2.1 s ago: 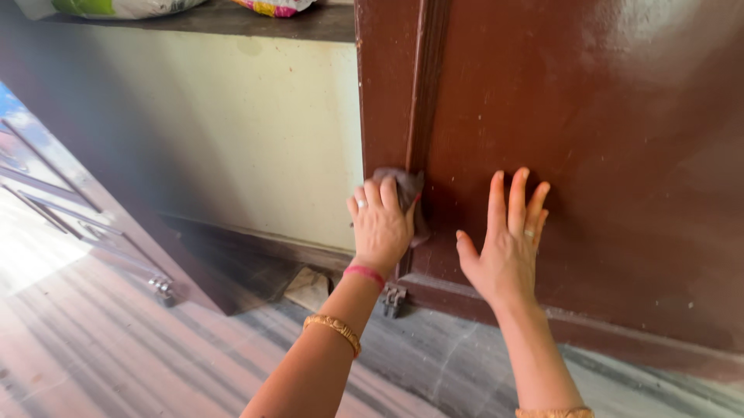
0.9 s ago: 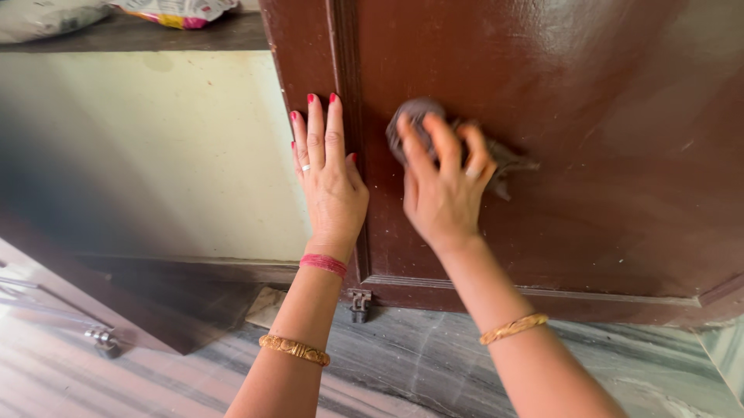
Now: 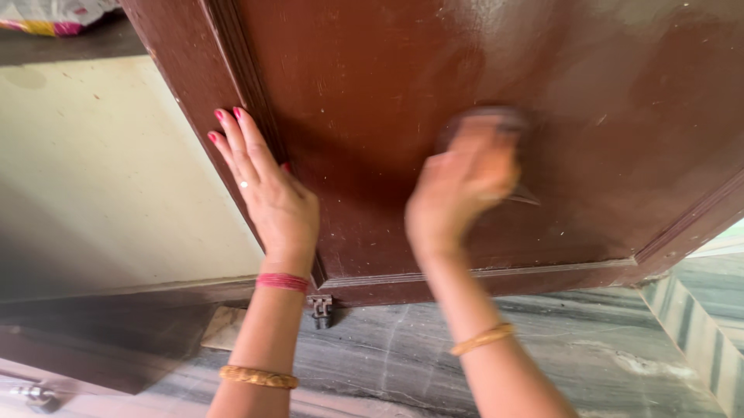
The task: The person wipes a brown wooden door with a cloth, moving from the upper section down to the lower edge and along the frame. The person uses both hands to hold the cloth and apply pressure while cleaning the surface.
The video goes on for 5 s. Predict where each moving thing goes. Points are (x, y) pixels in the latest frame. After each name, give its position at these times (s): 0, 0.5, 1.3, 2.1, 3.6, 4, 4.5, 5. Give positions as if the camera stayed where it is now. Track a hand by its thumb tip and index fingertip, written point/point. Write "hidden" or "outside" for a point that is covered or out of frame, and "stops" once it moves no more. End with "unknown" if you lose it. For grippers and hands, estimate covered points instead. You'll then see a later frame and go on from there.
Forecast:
grey-brown cleaning cloth: (486, 134) (597, 31) (671, 120) (577, 214) (434, 266) (449, 269) (466, 272) (512, 259)
left hand: (286, 168)/(252, 111) (354, 177)/(328, 116) (361, 176)/(328, 109) (377, 177)/(346, 117) (372, 174)/(343, 137) (359, 182)/(350, 138) (355, 185)/(359, 140) (454, 250)/(473, 213)
right hand: (440, 158)/(470, 133) (579, 74)/(614, 29) (632, 133)/(686, 113) (554, 213)/(600, 201) (421, 278)/(425, 264) (330, 287)/(321, 277) (470, 273)/(474, 260) (518, 257)/(541, 253)

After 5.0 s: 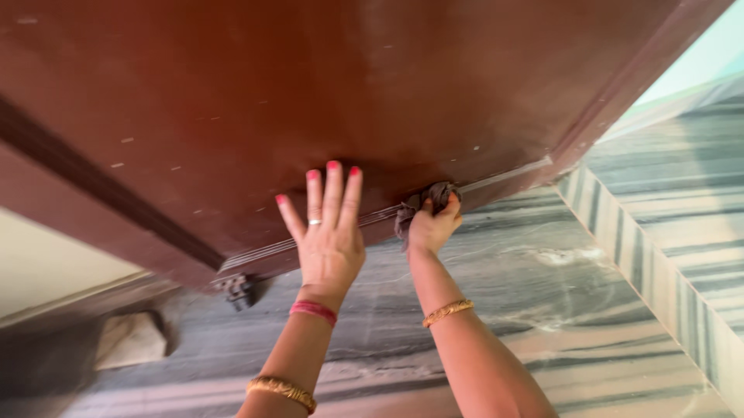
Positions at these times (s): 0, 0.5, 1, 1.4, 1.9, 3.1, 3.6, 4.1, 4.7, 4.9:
grey-brown cleaning cloth: (425, 204) (521, 174) (449, 186) (471, 188) (514, 171) (280, 254) (271, 304) (241, 282) (266, 261) (231, 277)
left hand: (347, 217)/(354, 171) (361, 214)/(349, 170) (338, 234)/(297, 178) (342, 216)/(290, 183) (344, 219)/(303, 183) (282, 252)/(248, 216) (252, 305)/(240, 299) (229, 276)/(223, 282) (286, 264)/(262, 259) (252, 281)/(228, 273)
right hand: (430, 201)/(452, 191) (526, 168)/(541, 154) (451, 183)/(471, 176) (470, 186)/(481, 177) (517, 163)/(528, 157) (290, 262)/(298, 248) (286, 290)/(280, 267) (317, 268)/(333, 227) (323, 279)/(330, 229) (325, 281)/(332, 229)

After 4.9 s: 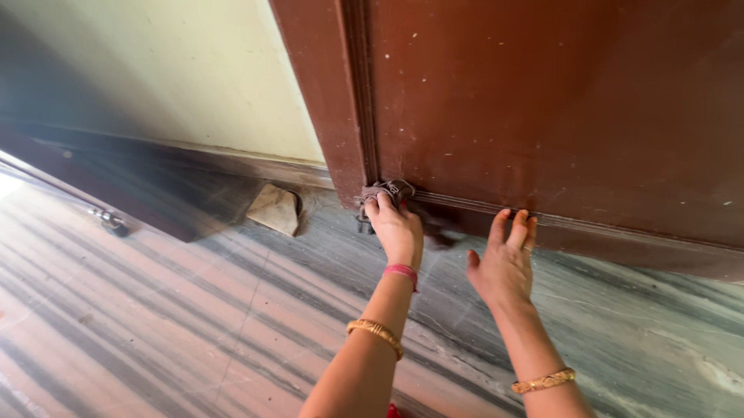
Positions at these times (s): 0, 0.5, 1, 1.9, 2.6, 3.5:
grey-brown cleaning cloth: (391, 197) (389, 201) (416, 205) (480, 216) (734, 51) (492, 198)
left hand: (405, 212)/(390, 193) (407, 215)/(391, 192) (423, 215)/(413, 196) (496, 229)/(477, 208) (387, 109)/(374, 56) outside
right hand: (471, 251)/(509, 207) (476, 261)/(506, 212) (479, 262)/(511, 212) (484, 256)/(506, 210) (629, 112)/(740, 82) (493, 224)/(478, 205)

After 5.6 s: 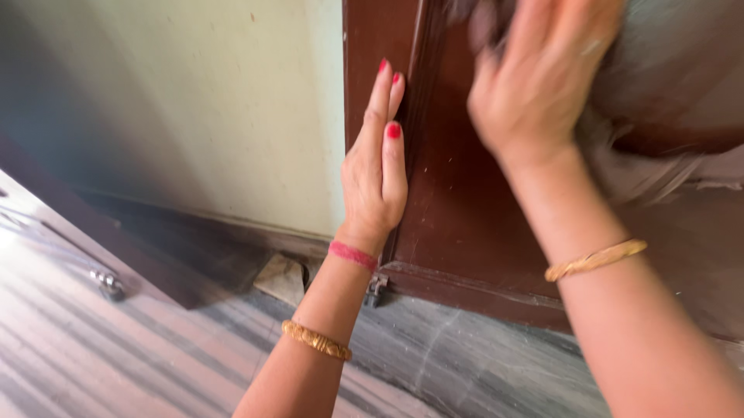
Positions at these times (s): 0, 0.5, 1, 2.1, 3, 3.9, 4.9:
grey-brown cleaning cloth: (570, 104) (434, 280) (531, 117) outside (492, 16) outside (486, 157)
left hand: (386, 124)/(376, 68) (404, 122)/(396, 68) (383, 122)/(380, 74) (427, 132)/(401, 76) (376, 136)/(359, 77) (385, 138)/(370, 86) (514, 165)/(472, 100)
right hand: (489, 44)/outside (441, 280)/(420, 258) outside (510, 65)/outside outside outside (523, 135)/(505, 121)

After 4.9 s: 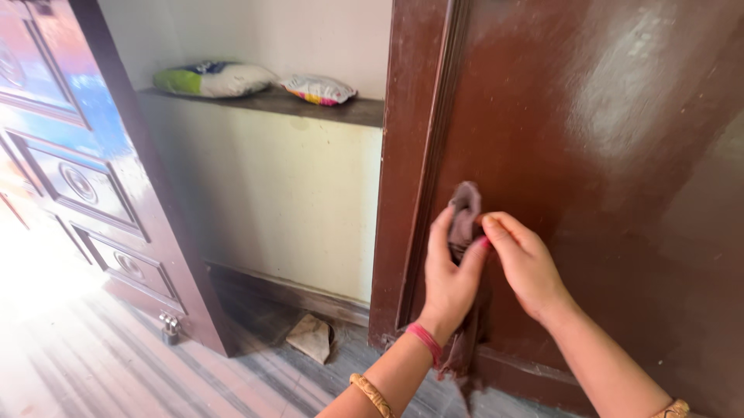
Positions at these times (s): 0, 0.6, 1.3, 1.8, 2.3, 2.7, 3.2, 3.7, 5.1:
grey-brown cleaning cloth: (467, 238) (452, 10) (420, 184) (442, 121) (416, 245) (455, 57) (443, 179) (526, 100) (491, 117)
left hand: (481, 243)/(459, 207) (466, 16)/outside (436, 199)/(415, 163) (457, 89)/(436, 47) (430, 246)/(422, 214) (466, 62)/outside (453, 196)/(462, 150) (545, 76)/(561, 1) (492, 110)/(522, 48)
right hand: (488, 228)/(480, 219) (517, 196)/(556, 143) (508, 205)/(537, 148) (499, 204)/(534, 148) (504, 204)/(540, 148) (512, 202)/(547, 147) (519, 212)/(551, 154) (588, 207)/(627, 153) (578, 216)/(606, 160)

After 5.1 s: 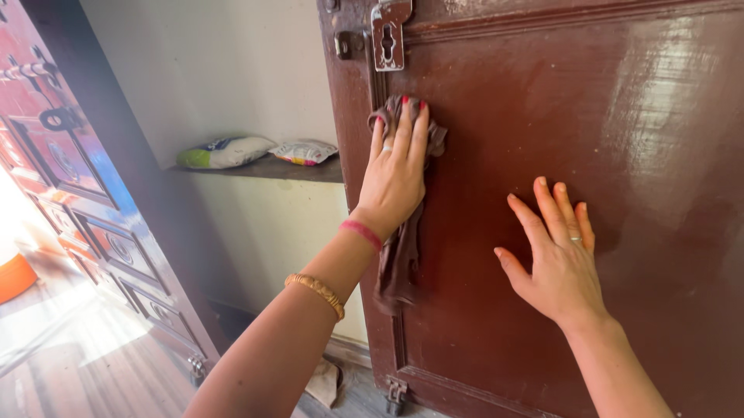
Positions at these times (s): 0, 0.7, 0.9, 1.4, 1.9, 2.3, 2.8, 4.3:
grey-brown cleaning cloth: (407, 163) (447, 195) (433, 169) (461, 237) (519, 279) (454, 178) (452, 303) outside
left hand: (410, 156)/(419, 104) (446, 188)/(460, 133) (434, 151)/(453, 92) (475, 234)/(479, 188) (420, 219)/(431, 199) (373, 221)/(374, 183) (401, 220)/(392, 186) (554, 266)/(503, 196)
right hand: (498, 250)/(514, 197) (492, 250)/(508, 198) (494, 250)/(504, 199) (491, 261)/(501, 206) (561, 230)/(551, 192) (448, 181)/(444, 146) (417, 269)/(403, 253) outside

